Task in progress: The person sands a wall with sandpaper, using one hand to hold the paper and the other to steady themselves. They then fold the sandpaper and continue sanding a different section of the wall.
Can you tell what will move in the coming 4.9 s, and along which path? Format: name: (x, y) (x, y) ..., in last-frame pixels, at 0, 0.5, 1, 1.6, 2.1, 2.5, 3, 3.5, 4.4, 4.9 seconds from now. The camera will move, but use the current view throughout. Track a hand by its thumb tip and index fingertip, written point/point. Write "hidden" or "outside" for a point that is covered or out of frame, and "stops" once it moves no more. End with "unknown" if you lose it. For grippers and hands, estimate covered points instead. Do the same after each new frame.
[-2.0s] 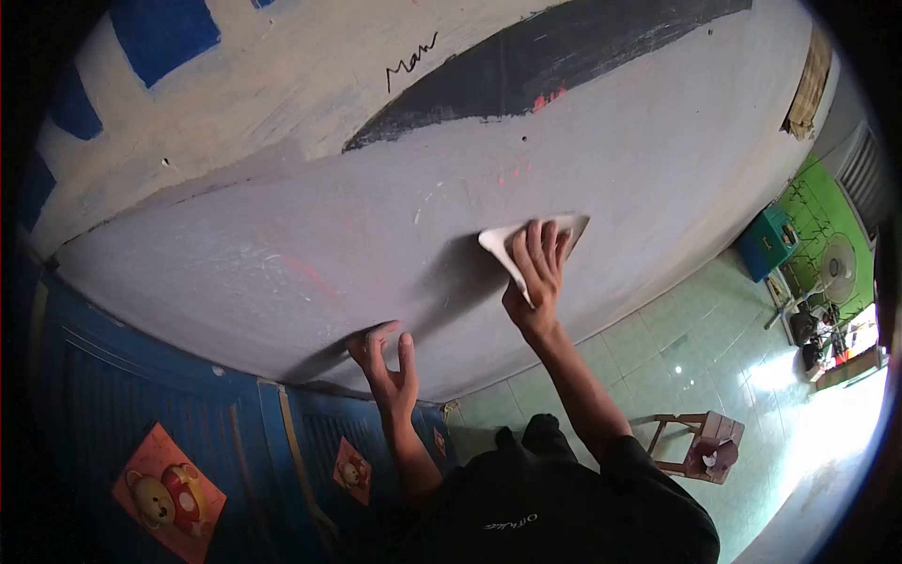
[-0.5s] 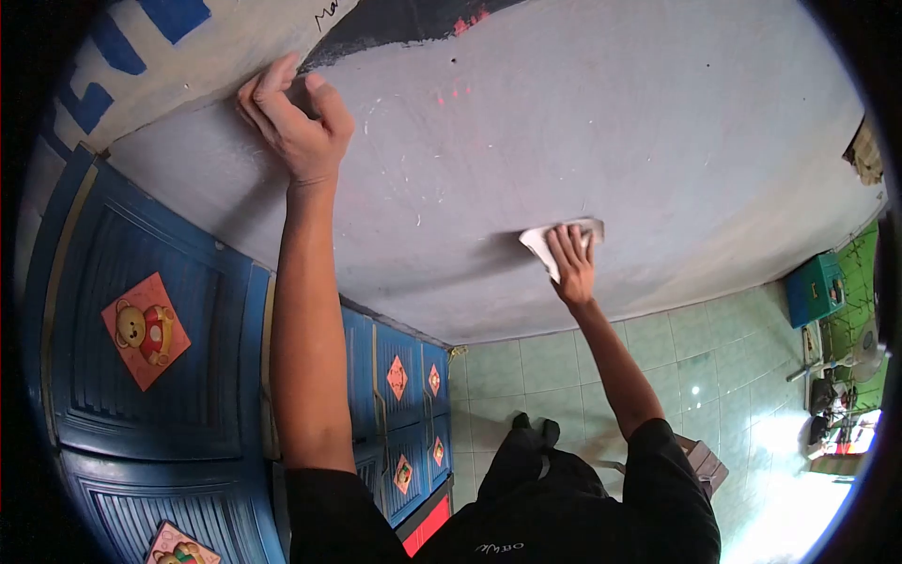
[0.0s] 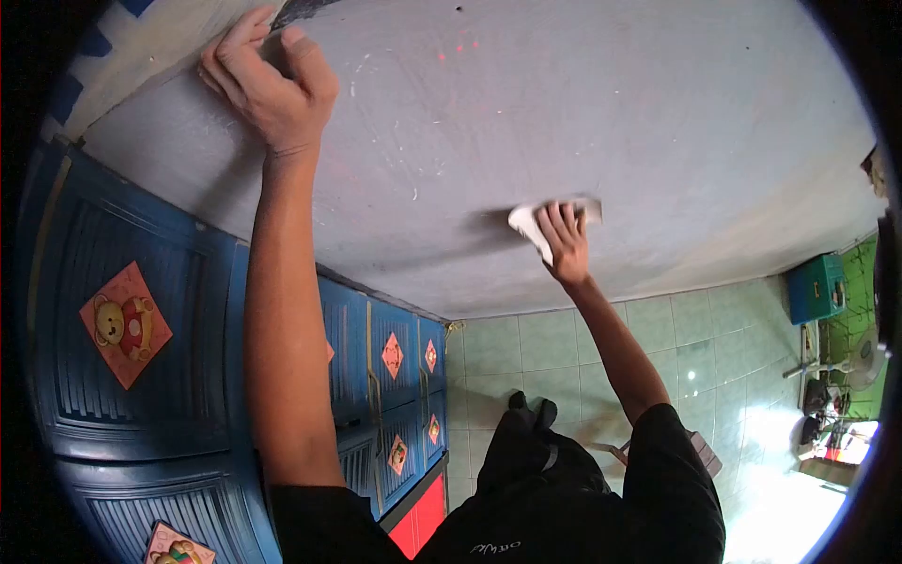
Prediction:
folded brown sandpaper with white backing: (551, 223) (502, 231) (475, 231) (477, 227) (451, 220) (491, 225) (513, 242) (530, 248) (581, 235) (601, 236)
left hand: (303, 19)/(276, 3) (297, 24)/(269, 3) (310, 20)/(282, 10) (319, 16)/(282, 15) (317, 24)/(281, 28) (314, 24)/(280, 28) (314, 25)/(281, 30) (318, 17)/(281, 7) (313, 25)/(279, 25) (316, 23)/(282, 13)
right hand: (533, 235)/(540, 206) (489, 248)/(490, 215) (472, 250)/(468, 215) (472, 251)/(468, 215) (446, 242)/(441, 204) (479, 249)/(479, 211) (498, 255)/(507, 225) (513, 259)/(523, 233) (555, 245)/(572, 222) (579, 244)/(594, 221)

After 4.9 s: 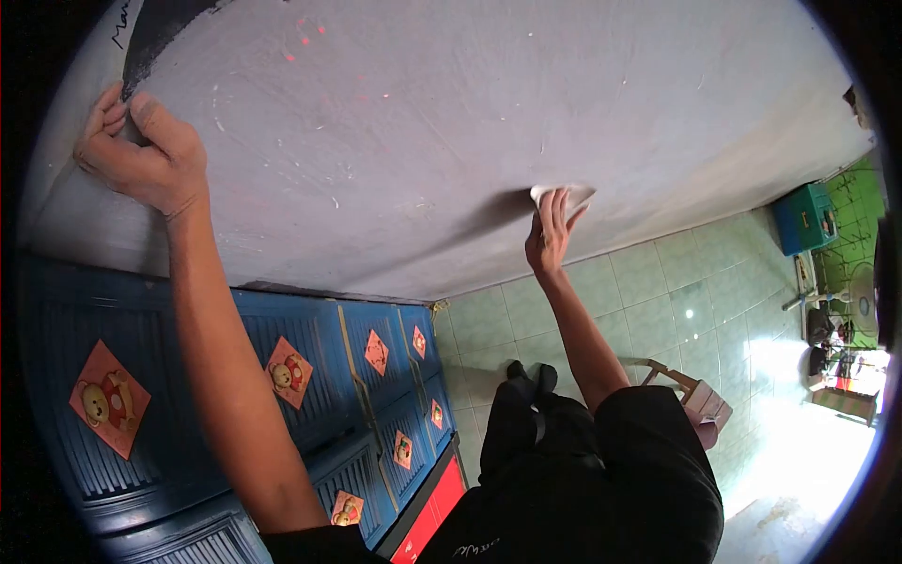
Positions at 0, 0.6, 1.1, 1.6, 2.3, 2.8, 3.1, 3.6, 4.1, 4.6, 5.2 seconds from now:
folded brown sandpaper with white backing: (561, 200) (549, 183) (548, 180) (548, 176) (559, 155) (584, 118) (538, 186) (543, 180) (553, 182) (546, 191) (533, 183)
right hand: (538, 213)/(550, 185) (530, 200)/(537, 166) (534, 193)/(534, 162) (525, 191)/(535, 157) (535, 175)/(539, 138) (550, 139)/(555, 93) (524, 203)/(525, 167) (532, 202)/(532, 163) (538, 195)/(541, 162) (533, 209)/(539, 172) (518, 200)/(525, 164)

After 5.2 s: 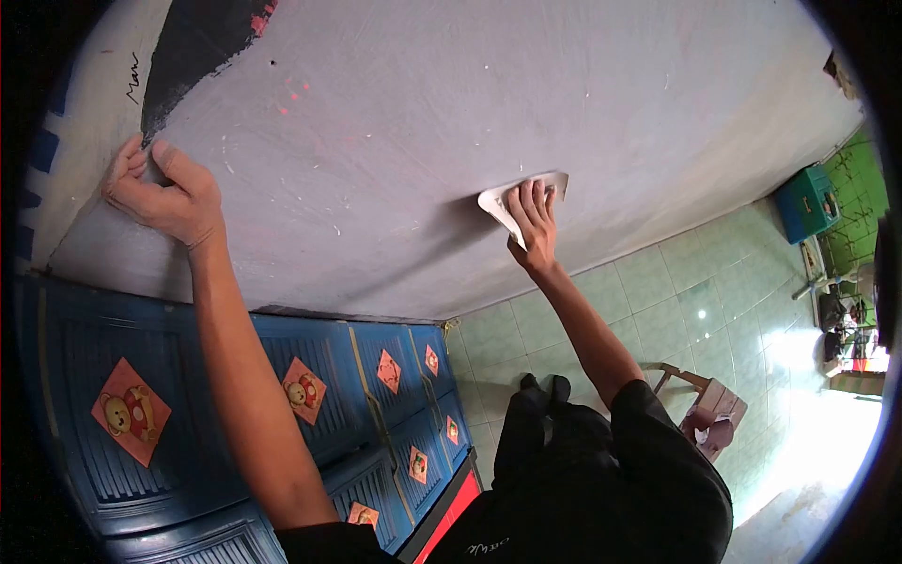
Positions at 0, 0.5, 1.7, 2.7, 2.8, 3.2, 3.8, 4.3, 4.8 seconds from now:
folded brown sandpaper with white backing: (520, 199) (550, 229) (574, 234) (558, 248) (559, 247) (552, 253) (519, 259) (508, 265) (508, 262)
left hand: (161, 131)/(141, 128) (164, 132)/(145, 131) (380, 280)/(352, 287) unknown
right hand: (507, 216)/(510, 182) (532, 224)/(546, 208) (581, 224)/(565, 216) (568, 234)/(554, 226) (565, 235)/(551, 227) (558, 242)/(549, 238) (523, 249)/(510, 242) (514, 255)/(501, 251) (510, 255)/(497, 250)

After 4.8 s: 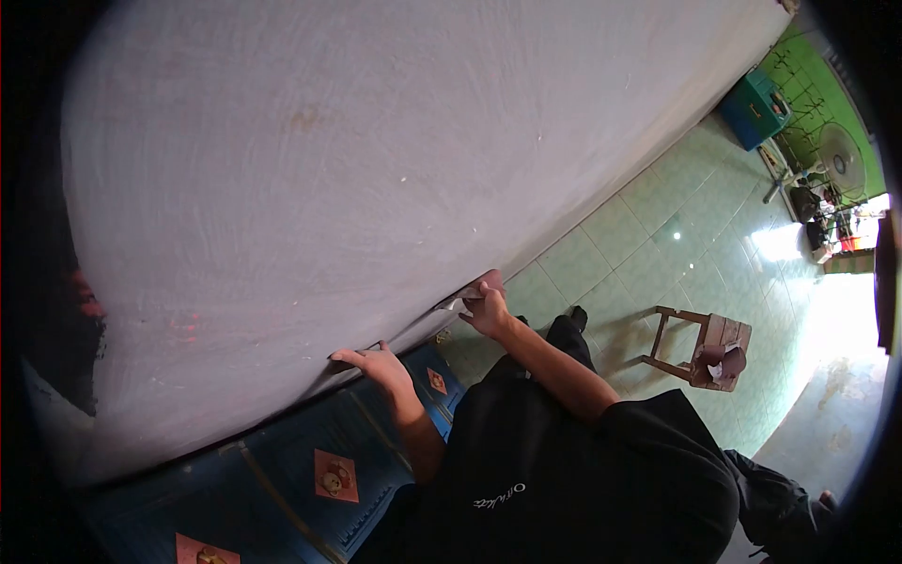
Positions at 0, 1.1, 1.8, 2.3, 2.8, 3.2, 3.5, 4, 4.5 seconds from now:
folded brown sandpaper with white backing: (481, 286) (480, 289) (496, 281) (515, 267) (527, 250) (540, 243) (544, 240) (555, 231) (581, 208)
right hand: (480, 279)/(466, 276) (479, 280)/(464, 276) (495, 265)/(479, 265) (515, 252)/(504, 249) (527, 241)/(512, 236) (541, 231)/(524, 225) (540, 230)/(527, 230) (557, 215)/(541, 211) (581, 197)/(566, 197)

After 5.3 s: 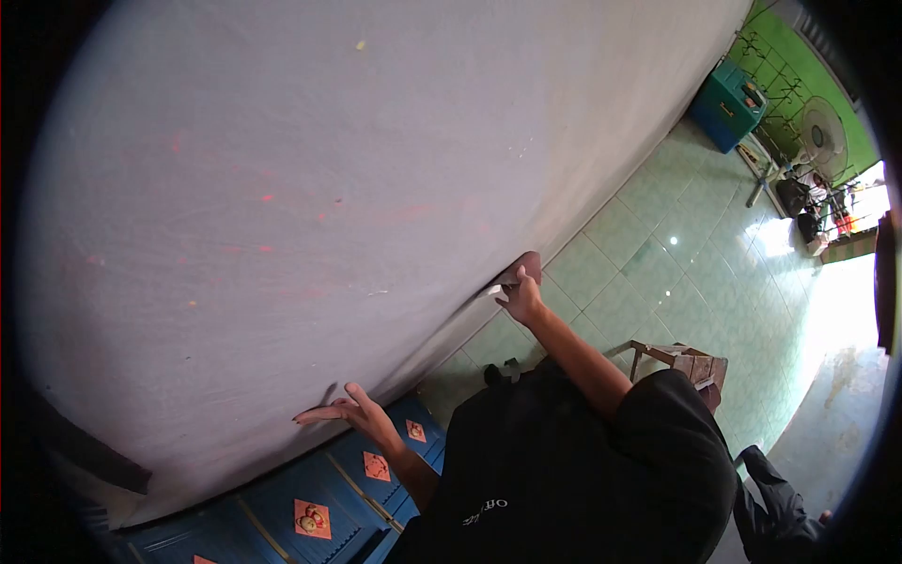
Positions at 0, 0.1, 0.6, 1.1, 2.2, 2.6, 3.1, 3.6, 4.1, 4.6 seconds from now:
left hand: (347, 382)/(307, 412) (351, 376)/(304, 416) (345, 375)/(303, 415) (346, 375)/(303, 413) (345, 374)/(301, 413) (346, 376)/(303, 413) (346, 365)/(304, 412) (352, 365)/(305, 407) (356, 365)/(314, 388) (356, 366)/(310, 399)
right hand: (517, 262)/(504, 262) (523, 258)/(510, 259) (530, 250)/(517, 253) (526, 252)/(515, 251) (522, 256)/(508, 256) (518, 258)/(506, 259) (517, 256)/(506, 256) (520, 255)/(506, 254) (526, 252)/(513, 252) (529, 251)/(516, 251)

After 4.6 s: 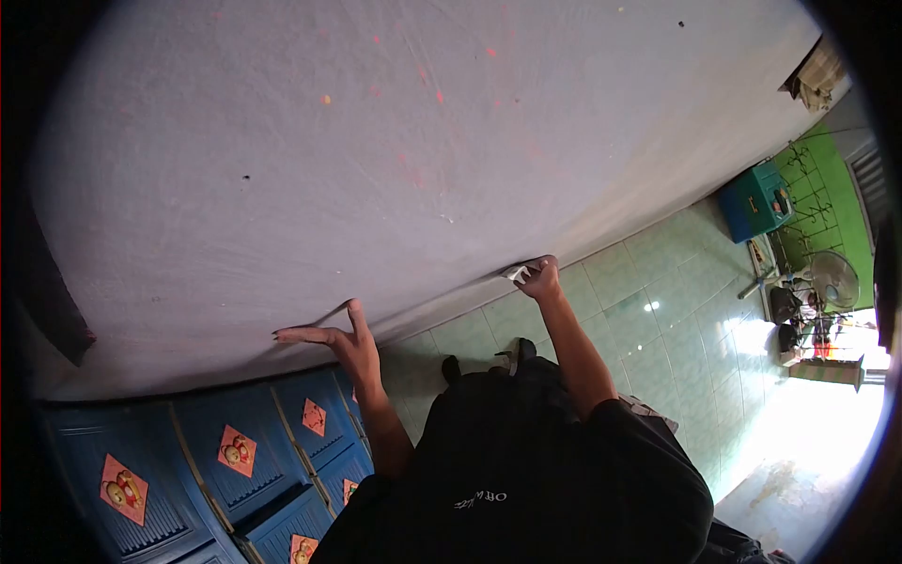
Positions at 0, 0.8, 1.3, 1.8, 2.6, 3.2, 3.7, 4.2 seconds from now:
folded brown sandpaper with white backing: (533, 268) (543, 264) (540, 268) (542, 265) (553, 261) (560, 258) (571, 252) (580, 245)
left hand: (360, 299)/(294, 320) (412, 293)/(318, 307) (414, 275)/(324, 303) (414, 273)/(324, 299) (415, 270)/(326, 300) (422, 265)/(325, 301) stops
right hand: (543, 256)/(530, 252) (554, 251)/(539, 246) (544, 260)/(529, 255) (548, 254)/(532, 247) (554, 251)/(539, 243) (565, 245)/(554, 235) (576, 239)/(561, 234) (584, 236)/(571, 233)

